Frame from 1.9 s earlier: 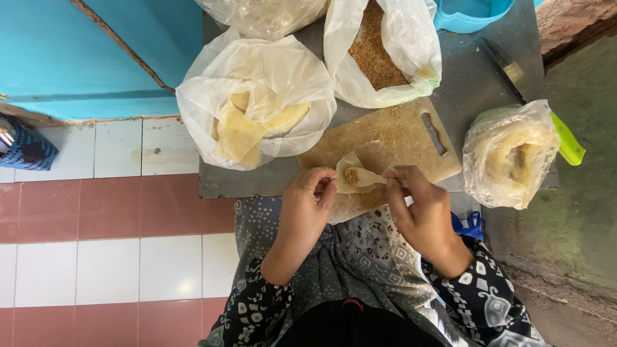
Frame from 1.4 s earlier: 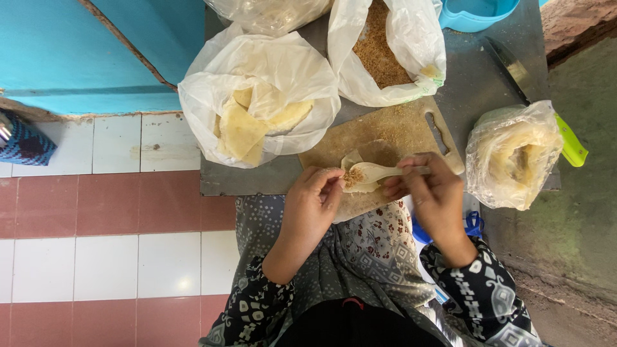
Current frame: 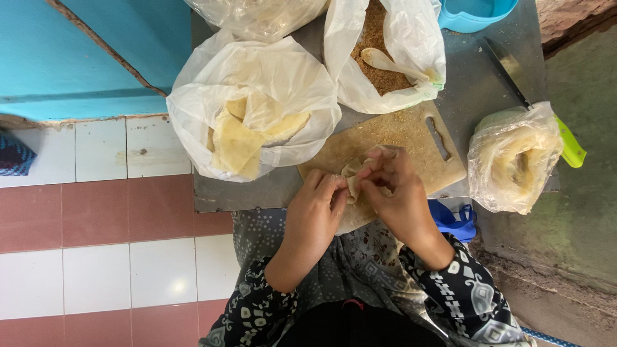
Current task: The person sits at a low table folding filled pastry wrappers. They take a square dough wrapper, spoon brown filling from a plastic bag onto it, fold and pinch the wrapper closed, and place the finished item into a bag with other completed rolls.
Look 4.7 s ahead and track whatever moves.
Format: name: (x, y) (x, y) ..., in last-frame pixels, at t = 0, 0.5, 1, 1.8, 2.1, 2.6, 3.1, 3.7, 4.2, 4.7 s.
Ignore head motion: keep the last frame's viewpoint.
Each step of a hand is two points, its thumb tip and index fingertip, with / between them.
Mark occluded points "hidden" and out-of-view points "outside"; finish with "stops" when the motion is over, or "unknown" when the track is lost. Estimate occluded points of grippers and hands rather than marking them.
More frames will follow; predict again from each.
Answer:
pale dough wrapper: (352, 183) (354, 180) (352, 183) (349, 182) (348, 186) (351, 188) (351, 180) (357, 174) (347, 160) hidden
left hand: (346, 192)/(341, 186) (345, 196)/(344, 189) (340, 207)/(344, 194) (336, 198)/(337, 186) (338, 195)/(334, 189) (341, 197)/(343, 180) (338, 198)/(340, 177) (339, 183)/(351, 141) (237, 171)/(200, 127) (236, 126)/(223, 103)
right hand: (365, 185)/(373, 159) (362, 203)/(357, 182) (360, 199)/(382, 186) (350, 203)/(364, 184) (353, 198)/(370, 182) (350, 204)/(364, 177) (355, 192)/(365, 178) (355, 184)/(373, 154) (356, 165)/(354, 140) (257, 8)/outside

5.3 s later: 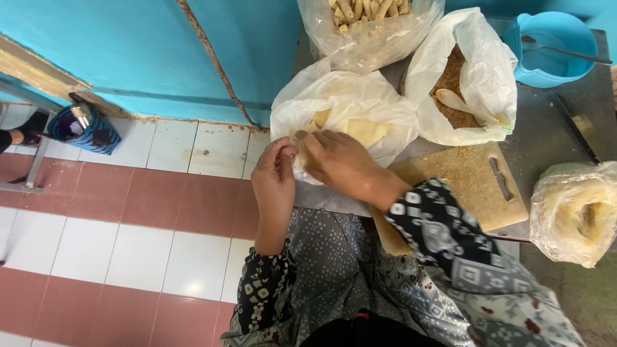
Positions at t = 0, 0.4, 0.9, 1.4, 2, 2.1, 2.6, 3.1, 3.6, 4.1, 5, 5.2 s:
white plastic spoon: (457, 103) (457, 103) (457, 103) (457, 103) (457, 103) (457, 103) (457, 103) (457, 103) (457, 103) (457, 103) (458, 108) (469, 106)
pale dough wrapper: hidden (353, 179) (430, 194) (435, 212) (435, 212) (435, 212) (435, 212) (466, 215) (435, 217) (435, 213) (439, 208) (439, 208)
pale dough wrapper: hidden hidden (376, 188) (384, 192) (462, 182) (421, 194) (396, 200) (374, 205) stops
pale dough wrapper: hidden hidden (375, 180) (383, 186) (357, 145) (365, 149) stops
left hand: (287, 150)/(288, 139) (338, 177)/(348, 171) (370, 192)/(374, 184) (383, 204)/(386, 189) (339, 143)/(349, 130) (339, 153)/(352, 132) (419, 209)/(416, 199) (454, 215)/(456, 193) (421, 215)/(419, 192) (415, 217)/(408, 209) (423, 215)/(424, 201) (420, 214)/(422, 202)
right hand: (313, 160)/(305, 129) (375, 181)/(377, 141) (470, 204)/(477, 174) (427, 217)/(443, 186) (480, 194)/(504, 178) (428, 216)/(438, 208) (588, 260)/(581, 237) (592, 258)/(573, 243) (548, 250)/(532, 238) (470, 229)/(446, 193) (482, 128)/(491, 88) (507, 114)/(513, 78)

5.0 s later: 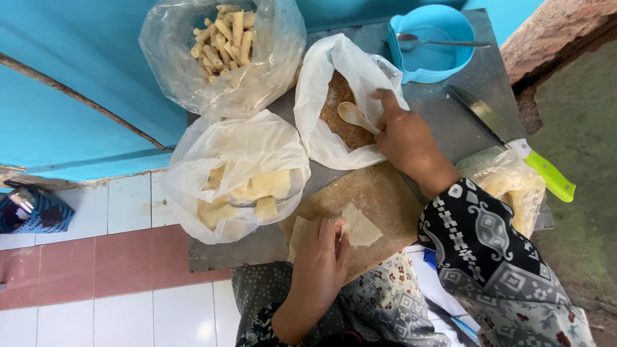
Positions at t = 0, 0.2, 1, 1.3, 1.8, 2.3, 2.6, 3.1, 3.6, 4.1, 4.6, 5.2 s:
white plastic spoon: (357, 118) (362, 116) (383, 124) (390, 200) (373, 238) (355, 128) (350, 119) stops
left hand: (345, 239)/(341, 225) (342, 239)/(339, 226) (338, 239)/(335, 222) (340, 239)/(333, 221) (341, 239)/(334, 220) (353, 242)/(348, 222) (349, 244)/(347, 236) (352, 245)/(346, 236) (348, 254)/(353, 237) (354, 251)/(350, 237) (352, 242)/(345, 234) (346, 228)/(340, 226)
right hand: (382, 133)/(378, 93) (395, 118)/(387, 83) (424, 121)/(429, 99) (439, 200)/(438, 174) (405, 282)/(397, 260) (387, 161)/(387, 126) (376, 234)/(386, 194) (368, 233)/(369, 191) (363, 238)/(372, 216) (368, 237)/(382, 217) (366, 233)/(384, 219) (366, 227)/(377, 203)

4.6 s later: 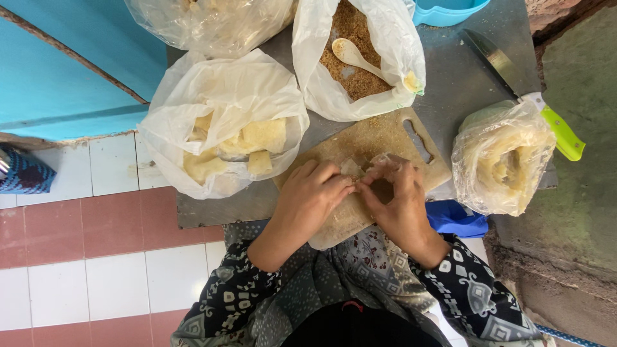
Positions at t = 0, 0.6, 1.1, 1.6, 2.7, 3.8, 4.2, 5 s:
pale dough wrapper: (352, 174) (352, 176) (350, 175) (353, 175) (349, 173) (353, 169) (344, 166) (333, 170)
left hand: (350, 193)/(343, 185) (344, 179)/(337, 177) (336, 192)/(336, 180) (342, 192)/(344, 181) (342, 186)/(342, 174) (346, 177)/(346, 132) (327, 161)/(310, 115) (279, 185)/(260, 161)
right hand: (363, 186)/(384, 171) (364, 180)/(377, 154) (368, 198)/(363, 184) (369, 186)/(382, 168) (359, 178)/(369, 151) (352, 184)/(363, 157) (356, 184)/(353, 158) (331, 165)/(335, 112)

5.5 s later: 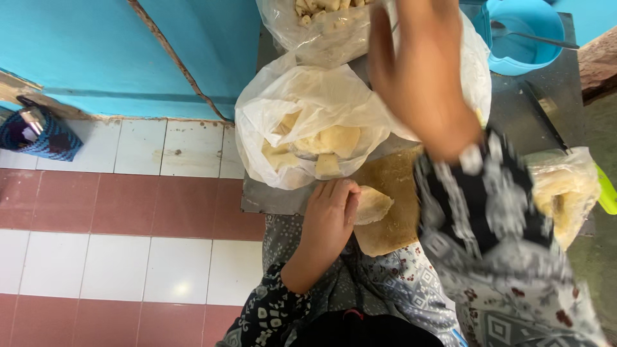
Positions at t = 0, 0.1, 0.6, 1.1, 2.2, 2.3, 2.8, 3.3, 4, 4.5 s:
pale dough wrapper: (370, 204) (370, 203) (386, 216) (378, 216) (387, 215) stops
left hand: (358, 197)/(356, 192) (361, 198)/(358, 193) (399, 217)/(394, 189) (380, 220)/(372, 216) (377, 224)/(366, 225) (379, 225)/(369, 226) (381, 222)/(376, 220) (380, 224)/(376, 220) (381, 223)/(377, 218) (376, 224)/(374, 218)

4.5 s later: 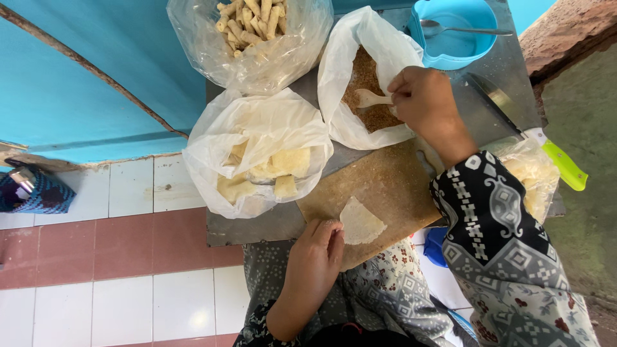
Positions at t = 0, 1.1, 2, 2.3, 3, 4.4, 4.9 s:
white plastic spoon: (374, 98) (376, 226) (380, 110) stops
left hand: (341, 234)/(338, 228) (347, 231)/(343, 229) (353, 238)/(348, 229) (353, 240)/(349, 233) (354, 239)/(350, 231) (358, 254)/(356, 232) (353, 231)/(349, 226)
right hand: (399, 94)/(394, 87) (412, 264)/(405, 245) (390, 175)/(384, 146) (379, 223)/(385, 201) (372, 236)/(378, 222) (388, 251)/(372, 236) (367, 228)/(371, 221)

